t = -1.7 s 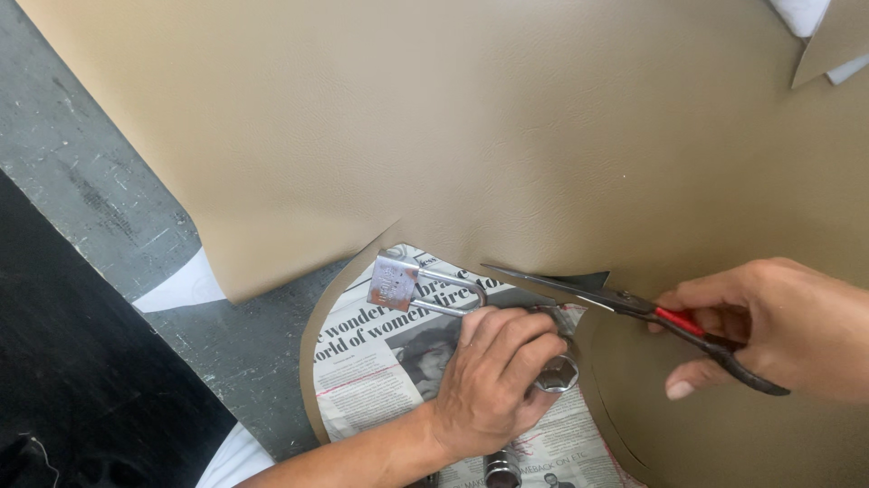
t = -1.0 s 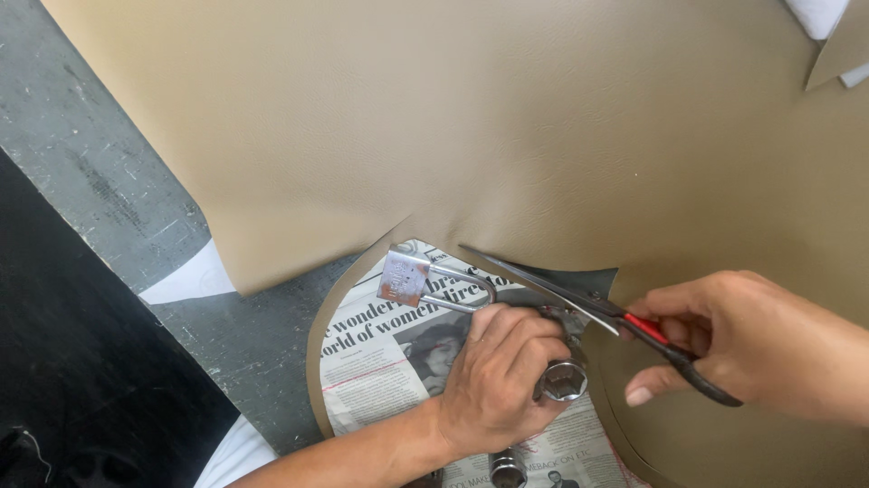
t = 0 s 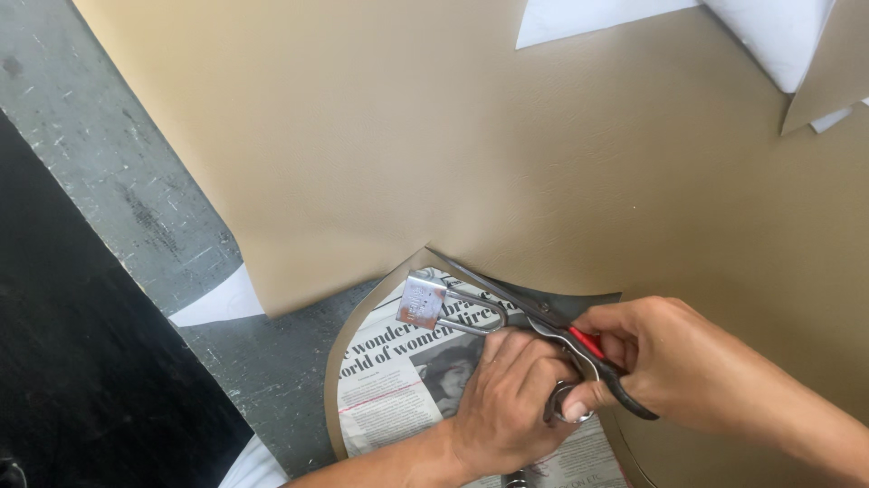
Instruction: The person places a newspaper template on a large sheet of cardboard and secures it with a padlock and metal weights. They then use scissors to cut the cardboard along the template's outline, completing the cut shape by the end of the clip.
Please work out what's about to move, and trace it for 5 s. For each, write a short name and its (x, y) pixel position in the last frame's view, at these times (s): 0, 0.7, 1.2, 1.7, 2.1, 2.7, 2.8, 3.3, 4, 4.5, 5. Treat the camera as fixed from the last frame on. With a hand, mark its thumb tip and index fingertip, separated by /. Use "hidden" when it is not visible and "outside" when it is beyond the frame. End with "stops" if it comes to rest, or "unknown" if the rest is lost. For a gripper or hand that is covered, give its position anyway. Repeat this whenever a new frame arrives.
red and black scissors: (559, 327) (597, 365) outside outside outside outside stops
large chrome socket: (569, 403) (569, 430) (562, 317) (577, 348) outside outside outside outside outside outside outside
newspaper template: (468, 420) (482, 462) (470, 427) stops
left hand: (580, 396)/(568, 374) (576, 422)/(566, 402) (570, 326)/(569, 300) (576, 357)/(585, 342) outside outside outside outside outside outside (456, 424)/(499, 401)
right hand: (557, 417)/(590, 373) (597, 433)/(616, 381) outside outside outside outside outside outside outside outside outside

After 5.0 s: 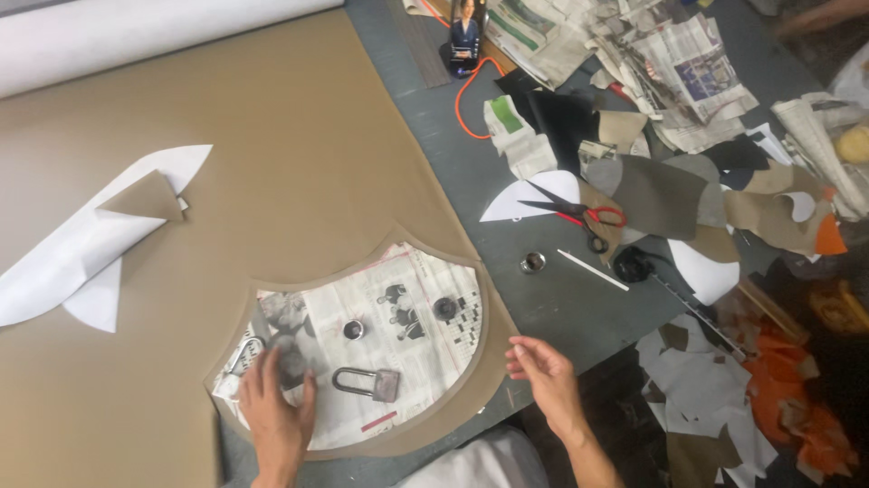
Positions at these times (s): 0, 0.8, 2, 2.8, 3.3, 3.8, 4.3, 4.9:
silver padlock: (239, 369) (239, 369) (239, 369) (232, 432) (351, 437) (465, 295) (481, 354) (481, 354)
dark rusty padlock: (372, 384) (351, 426) (487, 341) (494, 328) (529, 303) (554, 283) (574, 269) (574, 269)
dark metal socket: (445, 309) (445, 309) (445, 309) (488, 325) (505, 307) (503, 299) (527, 361) (527, 361)
newspaper template: (356, 346) (356, 346) (356, 346) (356, 346) (356, 346) (356, 346) (319, 382) (388, 386)
curved tan offcut strip: (468, 396) (468, 396) (468, 396) (468, 396) (492, 359) (501, 353) stops
left hand: (310, 380)/(277, 352) (375, 443)/(345, 411) (343, 426)/(317, 411) (253, 441)/(241, 427) (365, 422)/(355, 414) (476, 302)/(466, 292) (354, 411)/(305, 413) (378, 422)/(357, 402)
right hand: (517, 352)/(509, 342) (425, 425)/(415, 401) (441, 375)/(432, 357) (476, 346)/(469, 318) (489, 315)/(497, 294) (493, 307)/(493, 281) (347, 367)/(331, 341) (317, 244)/(317, 231)

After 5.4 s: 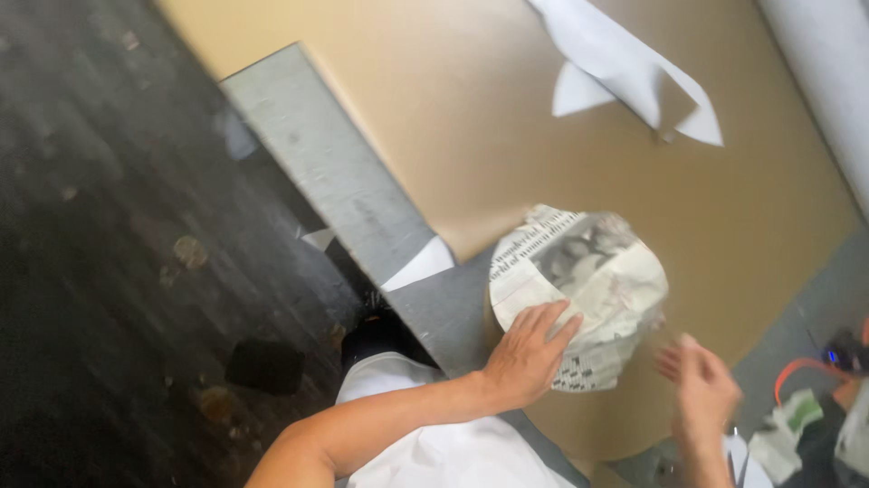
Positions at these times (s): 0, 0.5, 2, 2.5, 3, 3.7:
newspaper template: (577, 296) (650, 429) hidden hidden hidden hidden
shield-shaped tan cardboard piece: (591, 396) (591, 396) (593, 343) (526, 323) (501, 372) (473, 369)
left hand: (556, 364)/(577, 331) (660, 458)/(704, 415) (612, 476)/(620, 436) (487, 375)/(482, 365) (448, 388)/(439, 375) (434, 333)/(429, 321)
right hand: (685, 346)/(675, 342) (636, 460)/(660, 443) unknown

